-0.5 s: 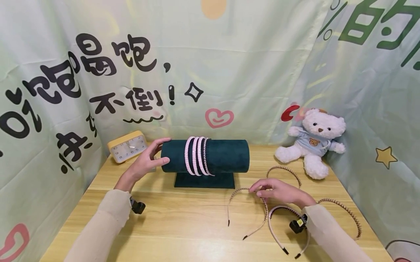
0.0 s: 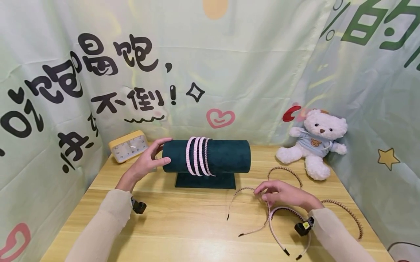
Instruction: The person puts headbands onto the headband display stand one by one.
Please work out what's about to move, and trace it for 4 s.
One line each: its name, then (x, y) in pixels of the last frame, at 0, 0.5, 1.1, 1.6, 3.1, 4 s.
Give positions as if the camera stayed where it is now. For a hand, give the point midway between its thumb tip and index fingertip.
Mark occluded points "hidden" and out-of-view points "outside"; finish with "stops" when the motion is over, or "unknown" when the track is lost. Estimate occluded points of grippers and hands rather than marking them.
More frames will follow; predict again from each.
thin pink braided headband: (257, 191) (268, 189) (275, 183) (270, 167) (250, 155) (244, 156)
right hand: (263, 196) (270, 190) (275, 175) (273, 157) (252, 145) (247, 149)

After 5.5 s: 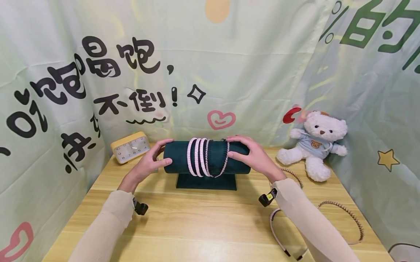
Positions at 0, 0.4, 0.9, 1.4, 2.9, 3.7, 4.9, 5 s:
wide pink toothed headband: (276, 210) (276, 210) (276, 210) (276, 210) (282, 208) (280, 207) (276, 199) (276, 199)
right hand: (230, 147) (228, 147) (231, 146) (255, 146) (282, 207) (279, 209) (276, 200) (276, 200)

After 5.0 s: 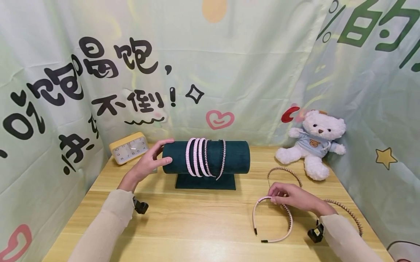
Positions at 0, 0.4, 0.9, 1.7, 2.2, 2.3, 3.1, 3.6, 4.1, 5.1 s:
wide pink toothed headband: (275, 198) (276, 198) (280, 197) (282, 191) (280, 184) (279, 182) (268, 161) (261, 157) (253, 156) (250, 156)
right hand: (275, 199) (277, 199) (282, 198) (282, 189) (281, 179) (280, 176) (270, 155) (263, 148) (255, 145) (252, 143)

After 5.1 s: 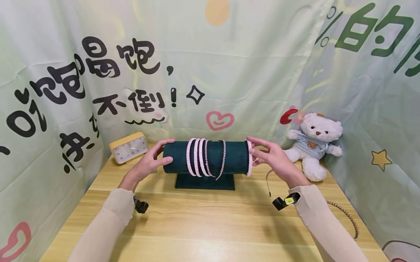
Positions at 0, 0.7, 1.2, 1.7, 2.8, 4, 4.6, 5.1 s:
wide pink toothed headband: (250, 156) (249, 157) (247, 157) (243, 157) (231, 157) (228, 157) stops
right hand: (251, 144) (253, 149) (250, 152) (245, 151) (234, 151) (230, 150) (230, 150) (234, 147)

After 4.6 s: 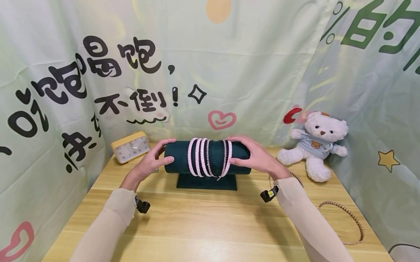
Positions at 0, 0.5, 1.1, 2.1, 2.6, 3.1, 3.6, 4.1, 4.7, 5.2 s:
right hand: (232, 150) (236, 147) (267, 149) (323, 177) (340, 190) (344, 201) (343, 205) (343, 206) (345, 204) (345, 201)

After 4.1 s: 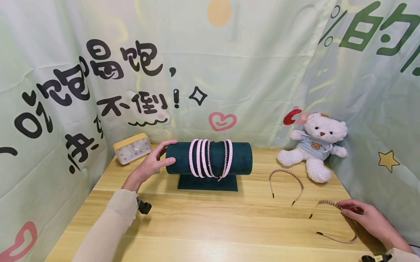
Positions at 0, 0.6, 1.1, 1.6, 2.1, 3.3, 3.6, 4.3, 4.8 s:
thin brownish spiral headband: (343, 208) (345, 207) (344, 203) (337, 198) (324, 184) (285, 166) (277, 162) (262, 156) (253, 156)
right hand: (344, 207) (346, 205) (345, 201) (337, 191) (324, 182) (286, 160) (279, 155) (263, 149) (254, 146)

